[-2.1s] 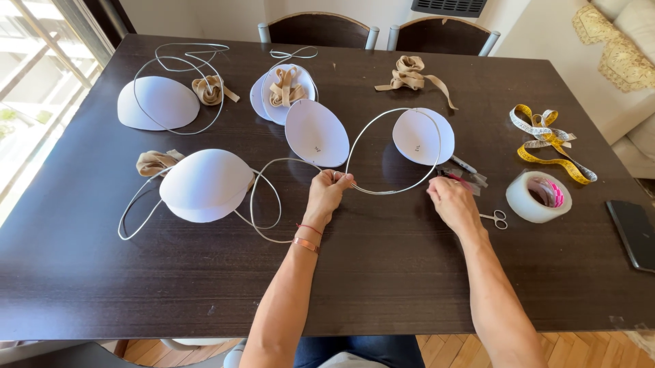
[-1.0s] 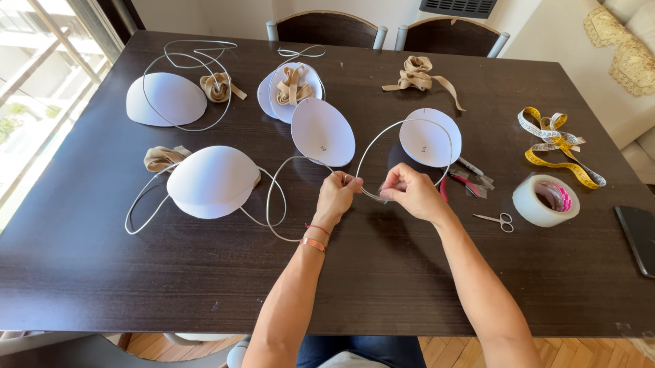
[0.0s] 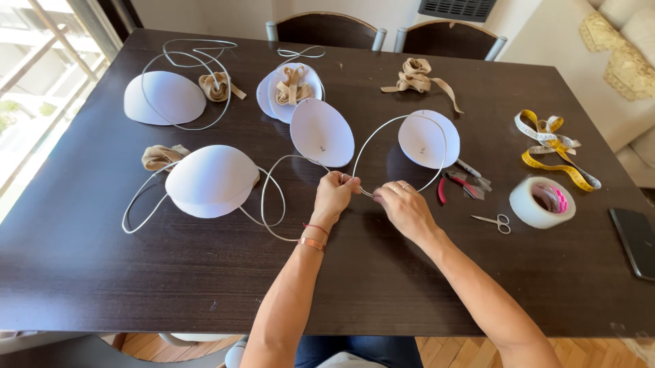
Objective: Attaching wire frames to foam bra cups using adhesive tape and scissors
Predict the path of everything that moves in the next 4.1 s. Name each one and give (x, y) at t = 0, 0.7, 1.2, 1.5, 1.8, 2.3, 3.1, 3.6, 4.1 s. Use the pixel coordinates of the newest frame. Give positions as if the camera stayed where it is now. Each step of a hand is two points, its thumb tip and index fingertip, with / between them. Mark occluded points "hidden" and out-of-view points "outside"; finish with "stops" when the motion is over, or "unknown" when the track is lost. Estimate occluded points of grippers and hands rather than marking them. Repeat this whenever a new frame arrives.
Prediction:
right hand: (375, 198)/(376, 194) (381, 222)/(370, 191) (376, 193)/(379, 193) (384, 193)/(386, 174) (375, 204)/(378, 202) (372, 209)/(375, 203) (373, 201)/(375, 199) (398, 195)/(403, 189) (472, 182)/(477, 182)

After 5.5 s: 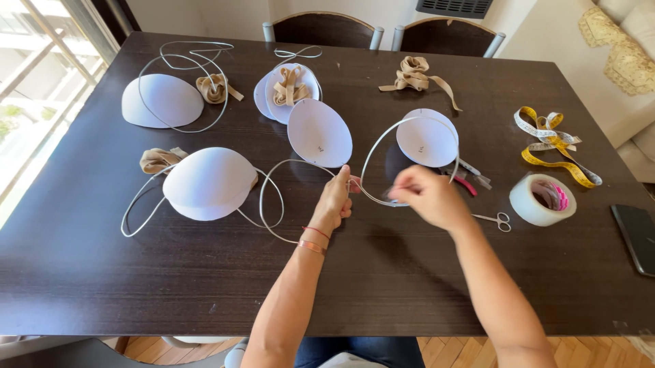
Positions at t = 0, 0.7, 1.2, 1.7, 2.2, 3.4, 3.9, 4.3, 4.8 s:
small piece of clear tape: (392, 194) (378, 194) (380, 190) (375, 190) (370, 198) hidden hidden hidden hidden
left hand: (345, 165)/(359, 181) (350, 169)/(365, 184) (350, 169)/(365, 184) (347, 170)/(362, 182) (350, 171)/(366, 184) (369, 180)/(365, 184) (366, 183)/(364, 187) (368, 187)/(365, 190) (359, 179)/(357, 184)
right hand: (393, 194)/(397, 185) (372, 196)/(378, 184) (363, 198)/(380, 175) (371, 209)/(383, 201) (363, 198)/(364, 205) (368, 188)/(369, 190) (372, 193)/(375, 195) (366, 203)/(365, 204) (361, 196)/(363, 195)

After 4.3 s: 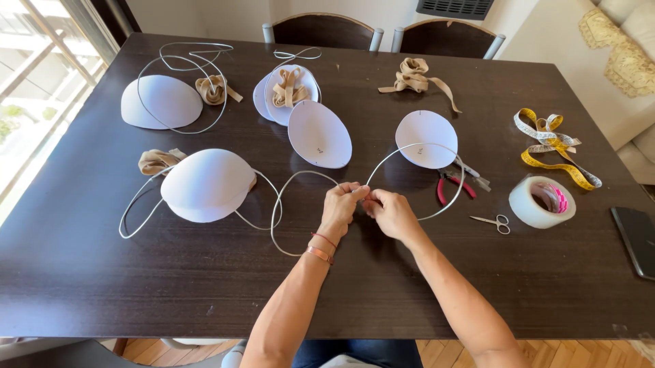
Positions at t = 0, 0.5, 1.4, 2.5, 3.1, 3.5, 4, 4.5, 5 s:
double-loop silver wire frame: (360, 191) (351, 188) (350, 188) (347, 183) (350, 185) (354, 188) stops
small piece of clear tape: (483, 184) (483, 184) (483, 184) (478, 180) (474, 174) (470, 170) (466, 165) (384, 198) (377, 202)
left hand: (368, 188)/(365, 191) (359, 180)/(357, 186) (357, 179)/(355, 183) (354, 174)/(355, 181) (359, 179)/(355, 186) (365, 186)/(361, 190) (359, 185)/(356, 192) stops
right hand: (366, 205)/(364, 206) (360, 198)/(362, 196) (358, 197)/(359, 195) (475, 174)/(477, 178) (459, 172)/(471, 177) (456, 175)/(462, 178) (473, 160)/(476, 161) (385, 201)/(390, 189) (374, 207)/(383, 193)

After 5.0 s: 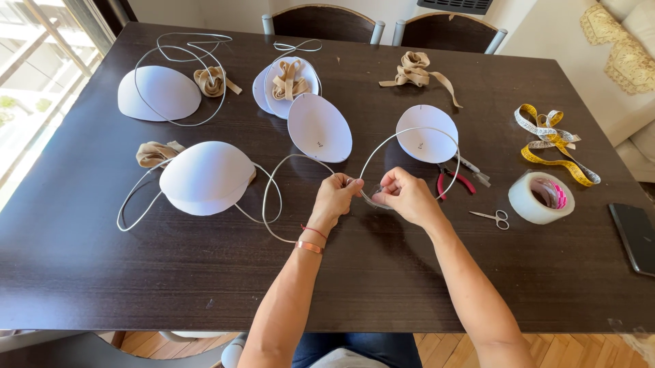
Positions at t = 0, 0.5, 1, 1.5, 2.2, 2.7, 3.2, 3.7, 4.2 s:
right hand: (375, 201)/(384, 187) (359, 195)/(380, 187) (366, 200)/(369, 199) (368, 205)/(367, 213) (369, 193)/(373, 194) (365, 201)/(369, 198) (358, 210)/(370, 209) (379, 198)/(380, 200) (364, 203)/(363, 198)

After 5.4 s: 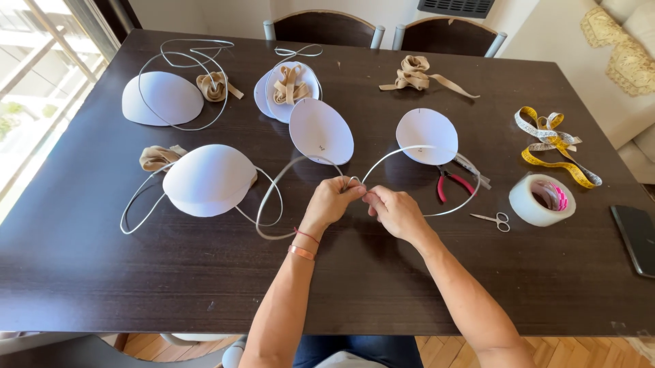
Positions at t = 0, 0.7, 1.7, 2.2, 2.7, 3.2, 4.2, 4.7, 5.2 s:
double-loop silver wire frame: (357, 182) (311, 139) (356, 155) (354, 152) (354, 149) (359, 154) (360, 158) (357, 160) (352, 173)
white foam bra cup: (427, 136) (426, 137) (421, 144) (416, 147) (418, 148) (425, 154) (427, 154) (428, 164) (426, 159)
left hand: (363, 192)/(361, 191) (326, 137)/(323, 144) (366, 163)/(365, 164) (367, 161)/(365, 164) (368, 158)/(364, 163) (369, 162)/(369, 169) (370, 168)/(369, 174) (364, 168)/(364, 176) (360, 175)/(357, 159)
right hand: (368, 196)/(367, 205) (437, 148)/(472, 141) (417, 167)/(421, 151) (410, 172)/(413, 156) (456, 171)/(415, 145) (487, 174)/(439, 138) (500, 179)/(445, 135) (454, 168)/(505, 150) (418, 181)/(415, 184)

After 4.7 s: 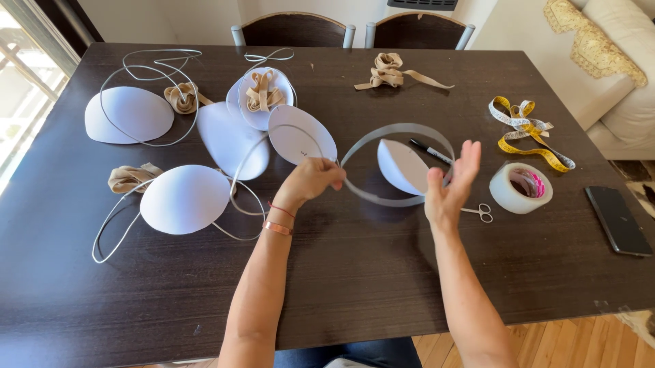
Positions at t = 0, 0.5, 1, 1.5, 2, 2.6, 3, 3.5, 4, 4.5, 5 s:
double-loop silver wire frame: (336, 167) (332, 180) (341, 175) (327, 180) (326, 180) (334, 183) (333, 182) (328, 180) (331, 172) (320, 186) (321, 189)
left hand: (343, 174)/(344, 182) (339, 182)/(335, 166) (357, 180)/(345, 179) (345, 184)/(329, 191) (344, 183)/(329, 194) (345, 190)/(335, 200) (343, 188)/(334, 200) (338, 185)/(327, 198) (342, 180)/(317, 184) (358, 183)/(338, 192) (354, 182)/(337, 195)
right hand: (431, 168)/(479, 146) (397, 183)/(395, 186) (383, 179)/(385, 180) (356, 185)/(375, 190) (354, 179)/(372, 188) (349, 187)/(366, 189) (349, 185)/(367, 194) (370, 189)/(374, 192) (378, 180)/(376, 182) (366, 186)/(371, 188) (358, 184)/(374, 189)

